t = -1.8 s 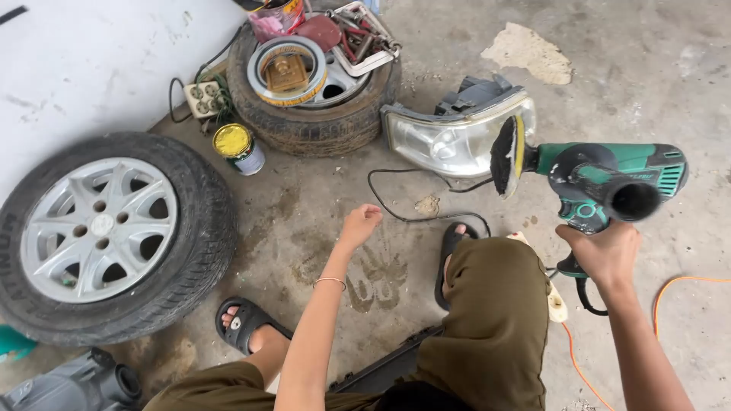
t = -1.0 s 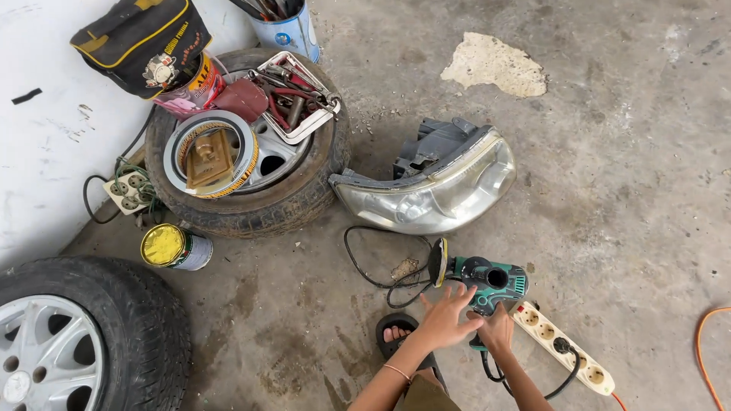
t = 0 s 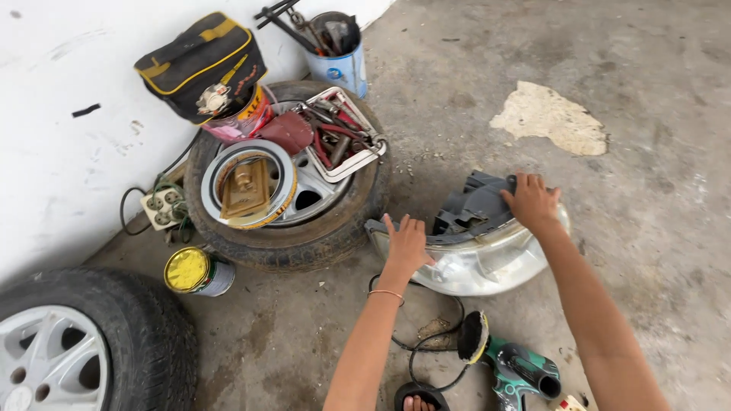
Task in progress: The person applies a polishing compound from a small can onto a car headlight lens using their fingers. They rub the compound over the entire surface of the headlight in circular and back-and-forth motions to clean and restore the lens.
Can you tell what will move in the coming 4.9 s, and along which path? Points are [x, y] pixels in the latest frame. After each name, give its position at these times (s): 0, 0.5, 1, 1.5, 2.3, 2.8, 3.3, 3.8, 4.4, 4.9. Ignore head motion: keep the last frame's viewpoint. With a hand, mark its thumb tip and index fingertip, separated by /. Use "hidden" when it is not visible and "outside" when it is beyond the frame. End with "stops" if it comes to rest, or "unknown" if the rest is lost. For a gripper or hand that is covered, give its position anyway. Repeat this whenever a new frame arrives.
car headlight with clear lens: [480, 237] [476, 241] [362, 347] [296, 388] [291, 375] [283, 385] [290, 380] [284, 393] stops
black power cord: [423, 337] [423, 337] [423, 337] [423, 337] [423, 337] [410, 311] [417, 305] [466, 263] stops
left hand: [434, 263]/[422, 225] [436, 291]/[428, 266] outside outside outside [343, 369]/[328, 335] [372, 328]/[360, 317] [361, 334]/[353, 325] outside outside
right hand: [503, 191]/[520, 180] [521, 203]/[529, 182] [371, 298]/[360, 270] [296, 343]/[290, 320] [312, 321]/[318, 303] [390, 358]/[395, 344] [407, 350]/[407, 340] [438, 292]/[446, 288] [362, 321]/[352, 311] outside

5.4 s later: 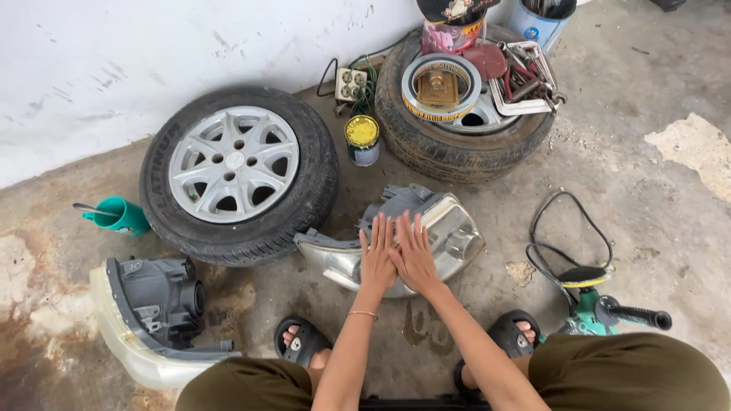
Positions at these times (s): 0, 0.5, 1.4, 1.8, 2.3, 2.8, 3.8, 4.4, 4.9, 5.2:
small can of polishing compound: [362, 140] [362, 140] [362, 136] [469, 151] [500, 286] [487, 286] [494, 289] stops
round yellow can lid: [361, 130] [361, 130] [362, 128] [488, 147] [506, 282] [488, 286] [528, 281] [522, 260] [487, 141] [473, 134]
left hand: [404, 246]/[392, 219] [372, 225]/[351, 208] [369, 225]/[359, 215] [372, 231]/[360, 216] [390, 230]/[381, 211] [467, 299]/[463, 266] [484, 310]/[462, 274] [452, 244]/[457, 229] [453, 208]/[440, 179] [460, 212]/[441, 177]
right hand: [385, 249]/[396, 218] [434, 196]/[466, 192] [347, 144]/[364, 107] [453, 165]/[512, 116] [481, 288]/[537, 275] [476, 297]/[510, 272] [531, 272]/[537, 255] [543, 257]/[532, 237] [471, 138]/[510, 124] [459, 139]/[498, 121]

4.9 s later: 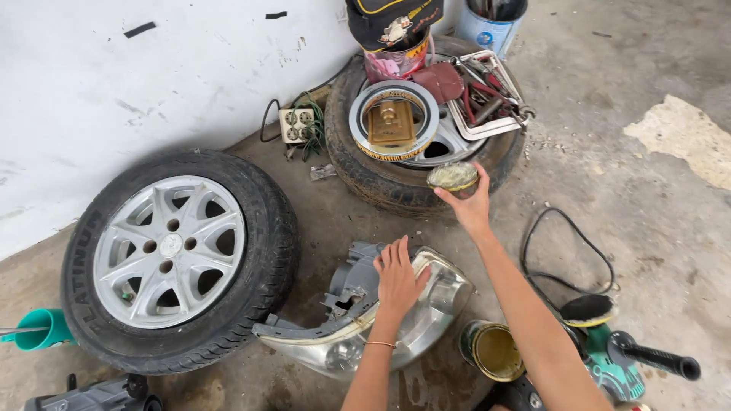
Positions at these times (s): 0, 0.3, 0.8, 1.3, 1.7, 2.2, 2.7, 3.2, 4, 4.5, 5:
small can of polishing compound: [493, 349] [493, 349] [493, 349] [493, 340] [496, 323] [492, 328] [492, 319] stops
round yellow can lid: [453, 178] [437, 168] stops
left hand: [428, 269]/[407, 239] [436, 274]/[407, 237] [439, 283]/[411, 250] [474, 354]/[467, 337] [488, 351]/[465, 328] [467, 334]/[448, 326] [461, 340]/[445, 331] [474, 322]/[456, 324] [458, 315]/[454, 320] [370, 313]/[367, 296] [389, 300]/[378, 277]
right hand: [433, 189]/[474, 163] [420, 185]/[460, 157] [518, 282]/[519, 278] [531, 331]/[522, 334] [521, 335]/[529, 322] [517, 339]/[526, 332] [518, 336]/[523, 329] [491, 318]/[491, 315] [514, 328]/[508, 320] [416, 343]/[415, 330] [505, 323]/[505, 320]

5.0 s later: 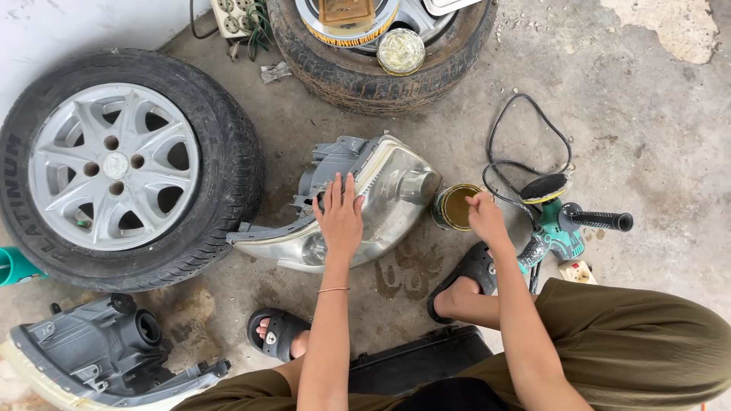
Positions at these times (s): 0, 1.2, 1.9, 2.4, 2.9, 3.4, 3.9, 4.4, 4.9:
left hand: [361, 196]/[349, 174] [355, 186]/[343, 168] [350, 172]/[339, 158] stops
right hand: [473, 209]/[473, 207] [462, 209]/[466, 207] [474, 209]/[477, 197] [393, 222]/[396, 212] [455, 215]/[462, 210] [450, 200]/[452, 193] [390, 177]/[388, 166] [394, 198]/[396, 185] [416, 209]/[417, 195]

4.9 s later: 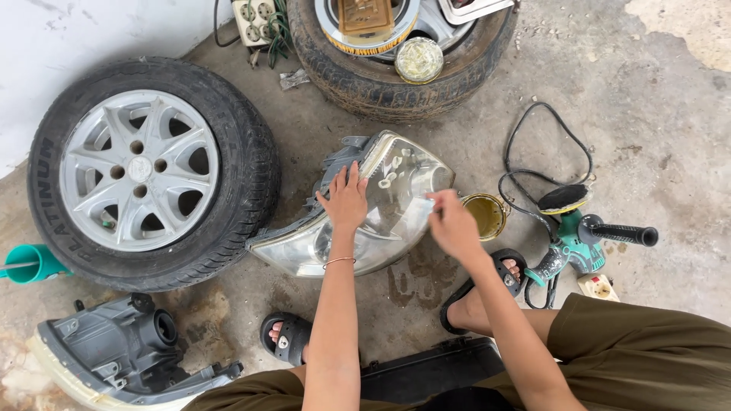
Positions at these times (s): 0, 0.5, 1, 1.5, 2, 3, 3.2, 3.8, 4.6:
right hand: [430, 217]/[431, 204] [477, 227]/[477, 219] [469, 222]/[469, 210] [475, 212]/[479, 207] [418, 229]/[426, 197] [397, 206]/[411, 158] [398, 207]/[413, 158] [381, 229]/[398, 186] [405, 237]/[433, 202]

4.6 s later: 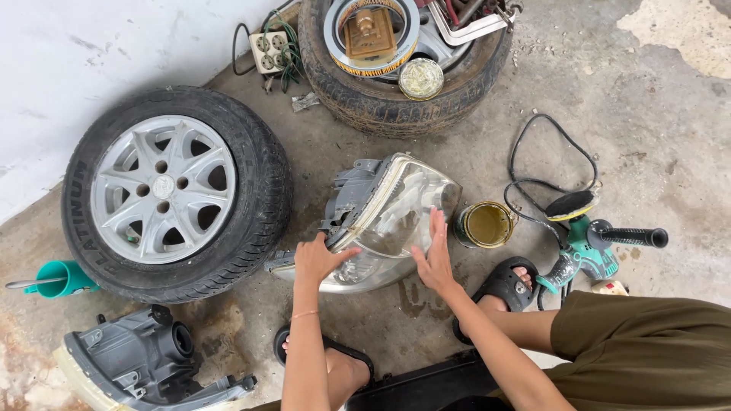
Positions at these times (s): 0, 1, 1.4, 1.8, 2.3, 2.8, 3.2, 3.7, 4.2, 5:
car headlight with clear lens: [375, 224] [384, 231] [394, 227] [396, 241] [401, 279] [395, 286] [395, 285] [398, 280] [396, 271] [393, 270]
left hand: [363, 250]/[327, 244] [335, 215]/[320, 231] [376, 260]/[338, 224] [380, 255]/[343, 246] [384, 296]/[352, 296] [378, 312]/[347, 304] [377, 313]/[347, 306] [370, 289]/[328, 285] [347, 287]/[336, 283] [346, 284]/[336, 281]
right hand: [413, 245]/[439, 210] [441, 256]/[465, 246] [446, 255]/[464, 260] [471, 255]/[487, 262] [488, 253]/[494, 257] [478, 259]/[486, 258] [487, 254]/[481, 232] [384, 259]/[393, 211] [392, 288]/[373, 248] [397, 234]/[399, 195]

